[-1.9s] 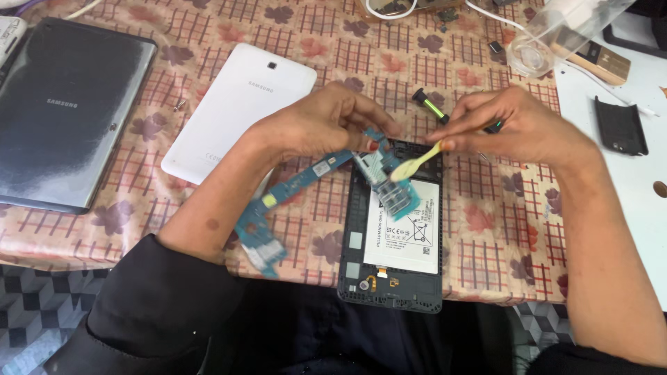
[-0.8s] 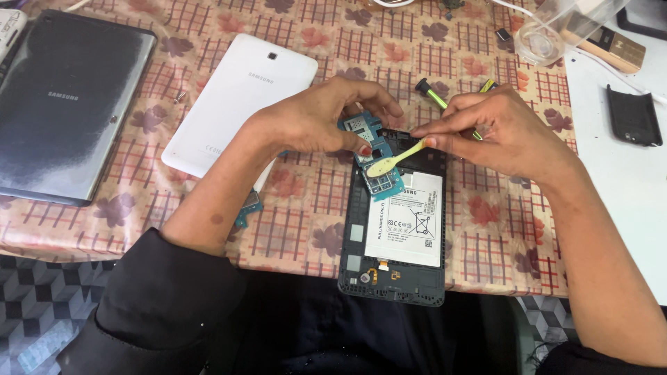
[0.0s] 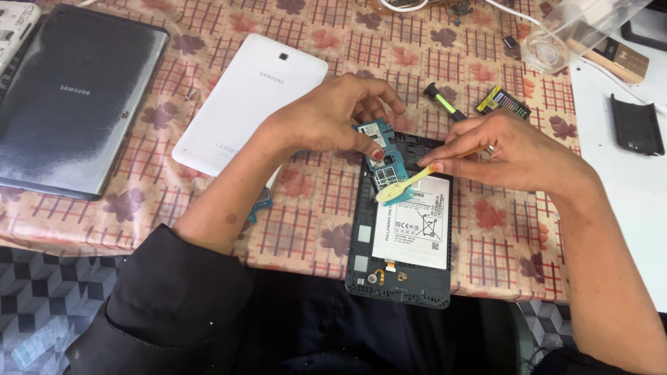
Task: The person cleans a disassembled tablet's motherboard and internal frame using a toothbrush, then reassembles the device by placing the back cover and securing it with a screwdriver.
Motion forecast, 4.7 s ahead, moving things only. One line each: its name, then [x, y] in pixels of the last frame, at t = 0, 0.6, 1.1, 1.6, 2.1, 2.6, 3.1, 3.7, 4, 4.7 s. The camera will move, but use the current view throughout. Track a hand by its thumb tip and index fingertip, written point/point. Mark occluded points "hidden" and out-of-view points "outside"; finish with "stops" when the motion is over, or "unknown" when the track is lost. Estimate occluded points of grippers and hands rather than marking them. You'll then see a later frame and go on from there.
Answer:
yellow toothbrush: [429, 170] [437, 166] [437, 137] [444, 141] [451, 149] [457, 149] [454, 141] [513, 59] [511, 67] [388, 225]
blue tablet motherboard: [384, 159] [390, 159] [391, 165] [389, 166] [393, 165] [391, 162] [389, 163] [418, 131] [407, 76] [305, 135]
left hand: [375, 161]/[396, 114] [387, 152]/[398, 113] [382, 150]/[401, 113] [385, 155]/[400, 123] [387, 153]/[402, 124] [385, 176]/[407, 121] [365, 157]/[372, 134] [394, 128]/[414, 90] [388, 84]/[404, 50] [364, 78]/[346, 47]
right hand: [444, 178]/[426, 166] [449, 169]/[431, 159] [456, 138]/[444, 131] [463, 143]/[448, 133] [469, 153]/[454, 145] [473, 153]/[460, 144] [470, 144]/[458, 133] [490, 86]/[470, 100] [464, 100]/[464, 90] [374, 226]/[355, 211]

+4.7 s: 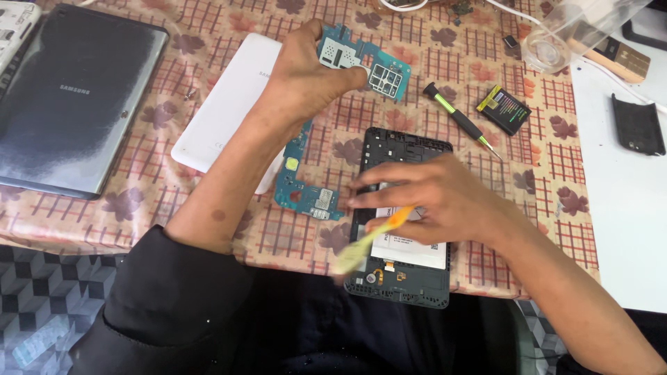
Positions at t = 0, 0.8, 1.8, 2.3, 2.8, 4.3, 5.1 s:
yellow toothbrush: [388, 224] [427, 128] [434, 142] [443, 139] [432, 140] [430, 121] [398, 128]
blue tablet motherboard: [304, 133] [314, 168] [309, 172] [314, 176] [316, 174] stops
open black tablet frame with white battery: [401, 219] [462, 229] stops
left hand: [364, 77]/[346, 45] [363, 142]/[358, 112] [350, 150]/[363, 120] [350, 154]/[361, 122] [350, 156]/[361, 124] [352, 153]/[358, 120] [336, 151]/[357, 103]
right hand: [373, 225]/[355, 210] [431, 152]/[427, 140] [450, 147]/[442, 136] [461, 142]/[451, 130] [450, 146]/[440, 136] [445, 133]/[440, 124] [420, 136]/[405, 130]

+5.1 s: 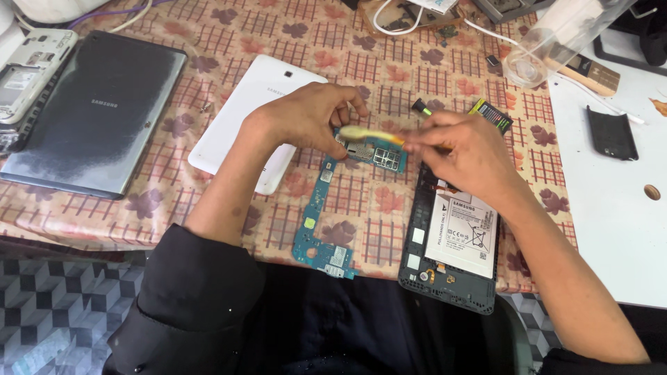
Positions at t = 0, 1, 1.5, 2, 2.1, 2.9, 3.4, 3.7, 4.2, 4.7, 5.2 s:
yellow toothbrush: [396, 140] [406, 154] [441, 150] [454, 145] [454, 153] [459, 152] [458, 154] [462, 148] [455, 150] [447, 151] [441, 147]
left hand: [338, 160]/[358, 117] [340, 162]/[358, 121] [343, 161]/[355, 128] [343, 161]/[354, 130] [342, 160]/[354, 129] [343, 161]/[353, 130] [345, 161]/[355, 130] stops
right hand: [416, 146]/[403, 142] [422, 164]/[414, 154] [463, 158]/[450, 144] [473, 151]/[465, 136] [474, 160]/[465, 148] [479, 157]/[469, 144] [477, 162]/[469, 149] [480, 155]/[471, 142] [470, 158]/[463, 145] [463, 162]/[456, 149] [456, 159]/[447, 142]

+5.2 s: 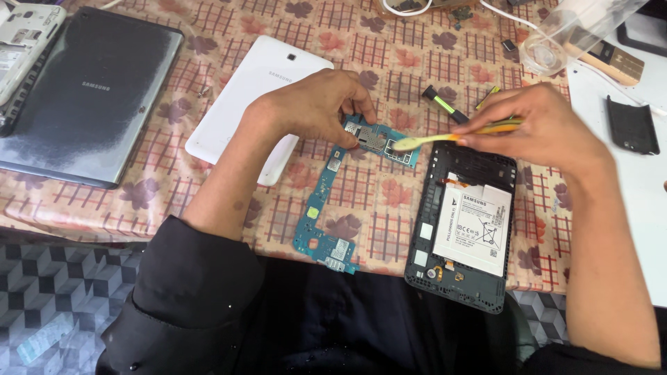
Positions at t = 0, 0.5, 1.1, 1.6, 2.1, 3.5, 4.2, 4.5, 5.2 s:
yellow toothbrush: [453, 136] [445, 134] [451, 135] [463, 146] [454, 143] [409, 130] [419, 132] [444, 135] [398, 149]
blue tablet motherboard: [329, 173] [328, 173] [331, 174] [331, 176] [338, 178] [342, 182] stops
left hand: [351, 152]/[365, 121] [350, 151]/[365, 121] [352, 152]/[366, 121] [352, 152]/[366, 123] [355, 153]/[366, 122] [343, 158]/[360, 124] [347, 162]/[363, 123] [347, 161]/[366, 121] [343, 138]/[361, 118]
right hand: [469, 148]/[460, 131] [461, 145]/[457, 131] [469, 147]/[462, 130] [478, 157]/[469, 140] [472, 155]/[464, 139] [424, 143]/[417, 131] [435, 145]/[433, 138] [461, 148]/[454, 134] [416, 158]/[410, 149]

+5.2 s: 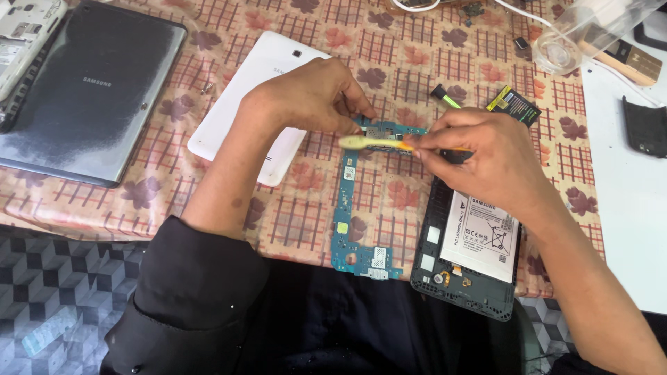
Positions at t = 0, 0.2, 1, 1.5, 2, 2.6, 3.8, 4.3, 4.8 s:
yellow toothbrush: [403, 146] [407, 148] [394, 193] [391, 201] [399, 195] [394, 186] [393, 196] [403, 178] [432, 182]
blue tablet motherboard: [348, 182] [348, 183] [347, 183] [349, 182] [348, 182] [351, 188] [345, 156] [348, 151] [348, 150]
left hand: [348, 134]/[366, 114] [349, 133]/[367, 113] [351, 130]/[369, 103] [358, 153]/[366, 120] [357, 151]/[364, 117] [366, 163]/[366, 119] [356, 125]/[350, 100] [358, 118]/[374, 80] [358, 116]/[370, 87]
right hand: [422, 155]/[416, 146] [425, 156]/[419, 144] [412, 203]/[405, 193] [407, 211]/[397, 203] [417, 202]/[410, 197] [412, 195]/[408, 187] [409, 206]/[402, 194] [420, 190]/[414, 177] [449, 192]/[441, 179]

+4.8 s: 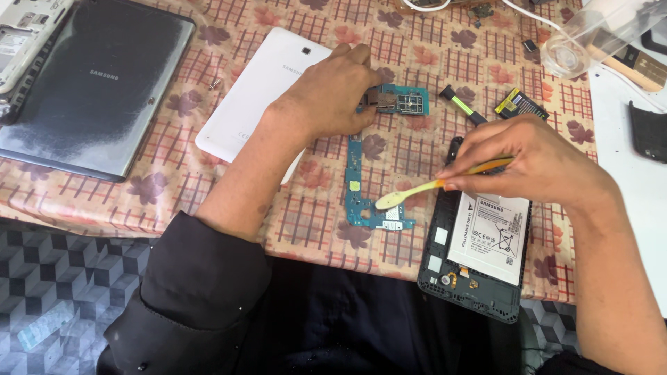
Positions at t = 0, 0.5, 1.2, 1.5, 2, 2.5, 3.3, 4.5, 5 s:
yellow toothbrush: [439, 183] [449, 196] [433, 191] [382, 181] [406, 147] [431, 107] [454, 107] [461, 85] [466, 121]
blue tablet motherboard: [354, 149] [354, 149] [345, 148] [354, 148] [358, 151] [357, 151] [347, 160] [422, 140] [414, 150]
left hand: [365, 115]/[377, 86] [365, 114]/[379, 80] [364, 115]/[376, 87] [368, 114]/[381, 81] [369, 119]/[373, 94] [347, 125]/[367, 96] [367, 129]/[364, 93] [388, 99]/[405, 64] [375, 117]/[389, 86]
right hand: [456, 193]/[448, 180] [463, 203]/[453, 186] [450, 198]/[439, 184] [398, 187]/[392, 178] [421, 156]/[420, 145] [444, 118]/[443, 108] [467, 118]/[467, 108] [475, 105]/[473, 85] [483, 128]/[478, 113]

